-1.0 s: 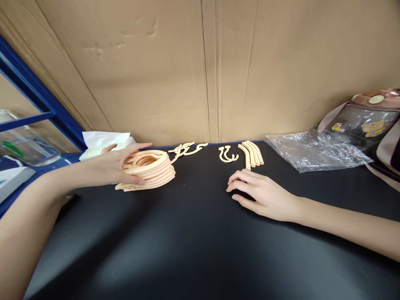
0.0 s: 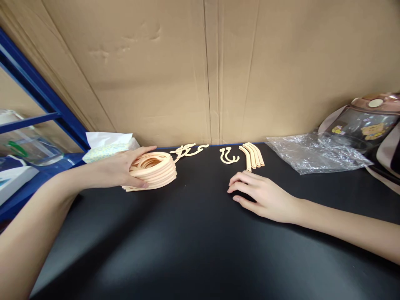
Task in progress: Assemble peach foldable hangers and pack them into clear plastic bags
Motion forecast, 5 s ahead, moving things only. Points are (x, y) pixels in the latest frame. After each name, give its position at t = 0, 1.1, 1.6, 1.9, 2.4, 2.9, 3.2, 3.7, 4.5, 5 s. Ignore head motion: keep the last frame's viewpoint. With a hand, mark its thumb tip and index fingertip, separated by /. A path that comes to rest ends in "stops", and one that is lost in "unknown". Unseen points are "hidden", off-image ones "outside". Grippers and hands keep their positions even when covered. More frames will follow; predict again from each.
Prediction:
long curved peach hanger arm: (248, 157) (248, 157) (248, 157) (248, 157) (248, 157) (248, 157) (248, 157) (249, 158) (248, 168) (244, 177)
long curved peach hanger arm: (252, 155) (252, 155) (252, 155) (252, 155) (252, 155) (252, 155) (252, 155) (254, 155) (253, 164) (248, 173)
left hand: (147, 180)/(155, 148) (147, 182)/(155, 142) (210, 178)/(216, 162) (216, 171)/(216, 159) (214, 166)/(201, 152) (210, 163)/(198, 150) (210, 163)/(199, 149) (213, 164)/(199, 151) (212, 164)/(196, 155) (209, 163)/(199, 152)
right hand: (236, 197)/(231, 196) (236, 197)/(231, 196) (238, 197)/(232, 196) (238, 197)/(232, 196) (238, 196)/(233, 194) (238, 192)/(234, 190) (246, 168)/(246, 157) (244, 173)/(249, 167) (246, 178)/(255, 181) (253, 191)/(257, 194)

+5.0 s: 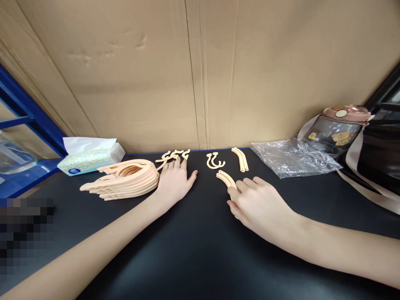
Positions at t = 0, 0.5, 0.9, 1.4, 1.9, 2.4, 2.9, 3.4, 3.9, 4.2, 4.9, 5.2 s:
long curved peach hanger arm: (227, 183) (222, 188) (221, 186) (222, 183) (228, 181) (228, 181) (228, 181) (228, 181) (224, 183) (222, 182) (222, 182) (208, 182)
long curved peach hanger arm: (231, 180) (223, 183) (222, 182) (222, 179) (228, 177) (228, 177) (228, 177) (228, 177) (224, 178) (222, 178) (222, 178) (212, 177)
pair of notched peach hanger pieces: (176, 155) (178, 157) (181, 160) (186, 169) (197, 205) (195, 209) (195, 209) (195, 209) (196, 208) (195, 207) (191, 201) (192, 200)
notched peach hanger piece: (184, 155) (184, 157) (185, 158) (182, 167) (193, 195) (194, 194) (188, 152) (181, 157) (175, 162) stops
left hand: (194, 170)/(185, 159) (192, 171)/(187, 169) (184, 171)/(193, 166) (181, 185)/(191, 185) (178, 221)/(198, 218) (179, 197)/(177, 205) (190, 167)/(186, 164) (192, 165)/(188, 157) (204, 187)/(206, 181) (201, 214)/(204, 192) (196, 203)/(201, 192) (197, 203)/(201, 193)
right hand: (234, 198)/(238, 201) (238, 192)/(234, 192) (234, 189)/(233, 193) (238, 187)/(233, 188) (242, 185)/(236, 185) (243, 186)/(236, 186) (243, 186)/(236, 185) (242, 186)/(237, 187) (236, 184)/(232, 185) (231, 184)/(228, 183) (223, 190)/(218, 175) (213, 222)/(202, 197)

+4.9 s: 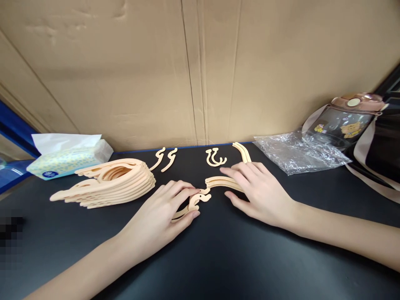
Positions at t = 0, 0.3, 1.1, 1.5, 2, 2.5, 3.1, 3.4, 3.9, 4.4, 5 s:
long curved peach hanger arm: (228, 184) (212, 185) (212, 185) (212, 185) (212, 185) (212, 185) (212, 185) (212, 185) (220, 182) (222, 185) (223, 186)
long curved peach hanger arm: (228, 179) (216, 180) (216, 180) (216, 180) (216, 180) (216, 180) (216, 180) (216, 180) (220, 178) (222, 180) (223, 181)
pair of notched peach hanger pieces: (191, 206) (191, 204) (194, 197) (192, 198) (192, 199) (192, 197) (191, 197) (191, 195) (192, 193) (190, 192) (188, 194)
left hand: (197, 209)/(203, 196) (198, 209)/(202, 196) (193, 202)/(202, 193) (194, 204)/(201, 192) (195, 205)/(202, 190) (195, 202)/(203, 191) (195, 201)/(203, 192) (194, 199)/(202, 191) (192, 197)/(201, 190) (189, 198)/(195, 189) (188, 199)/(193, 189)
right hand: (229, 193)/(221, 174) (219, 233)/(204, 202) (218, 236)/(205, 199) (220, 224)/(207, 199) (227, 198)/(220, 191) (220, 219)/(206, 199) (220, 223)/(206, 199) (223, 206)/(209, 190) (226, 195)/(220, 186) (228, 193)/(221, 187) (228, 194)/(223, 190)

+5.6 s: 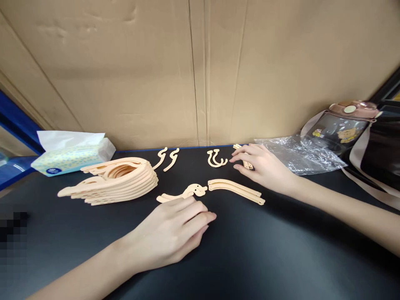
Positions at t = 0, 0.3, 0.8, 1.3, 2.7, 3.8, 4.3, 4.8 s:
peach hanger hook: (217, 159) (217, 159) (216, 159) (213, 159) (223, 191) (222, 235) (224, 235) (228, 232)
left hand: (205, 222)/(215, 218) (205, 223)/(215, 220) (204, 223)/(214, 222) (203, 223)/(214, 223) (199, 209)/(207, 200) (206, 215)/(217, 208) (211, 221)/(215, 219) (211, 223)/(214, 224)
right hand: (236, 165)/(232, 163) (231, 161)/(227, 158) (214, 168)/(224, 161) (217, 163)/(222, 160) (250, 198)/(244, 201) (238, 221)/(249, 225) (247, 208)/(238, 207) (277, 178)/(272, 180)

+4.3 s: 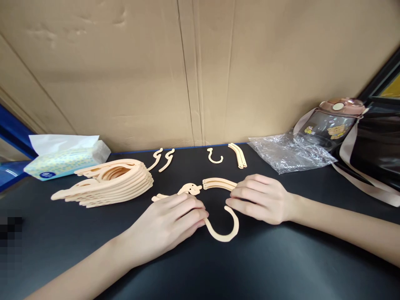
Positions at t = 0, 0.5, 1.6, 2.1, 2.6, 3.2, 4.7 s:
long curved peach hanger arm: (225, 186) (225, 186) (225, 186) (225, 186) (225, 186) (225, 186) (237, 218)
peach hanger hook: (214, 232) (218, 229) (221, 210) (223, 203) (220, 194) (227, 181) (228, 175)
left hand: (203, 219)/(207, 217) (203, 220)/(207, 222) (217, 227)/(207, 231) (222, 226)/(208, 229) (220, 218)/(205, 222) (215, 214)/(216, 218) (216, 213)/(222, 204)
right hand: (236, 205)/(229, 204) (266, 175)/(261, 178) (219, 197)/(218, 201) (222, 191)/(219, 191) (221, 186)/(221, 182) (223, 173)/(237, 185) (225, 166)/(235, 179)

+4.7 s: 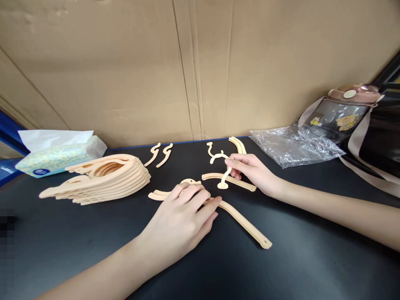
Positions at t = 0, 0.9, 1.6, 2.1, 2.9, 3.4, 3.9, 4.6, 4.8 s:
long curved peach hanger arm: (238, 217) (208, 218) (201, 213) (198, 215) (196, 206) (196, 205) (197, 206) (202, 210) (202, 210)
peach hanger hook: (227, 170) (227, 170) (226, 170) (228, 168) (228, 160) (227, 164) (226, 169) (227, 174) (227, 174)
left hand: (214, 210)/(222, 201) (212, 220)/(216, 217) (212, 215)/(215, 209) (210, 212)/(218, 199) (206, 205)/(213, 195) (204, 204)/(212, 195) (206, 204)/(214, 198) (210, 208)/(219, 201) (211, 209)/(218, 201)
right hand: (224, 160)/(236, 174) (223, 161)/(236, 174) (223, 162)/(235, 175) (225, 158)/(235, 172) (222, 166)/(223, 168) (224, 164)/(220, 170) (224, 170)/(213, 161) (223, 176)/(226, 173) (223, 176)/(228, 173)

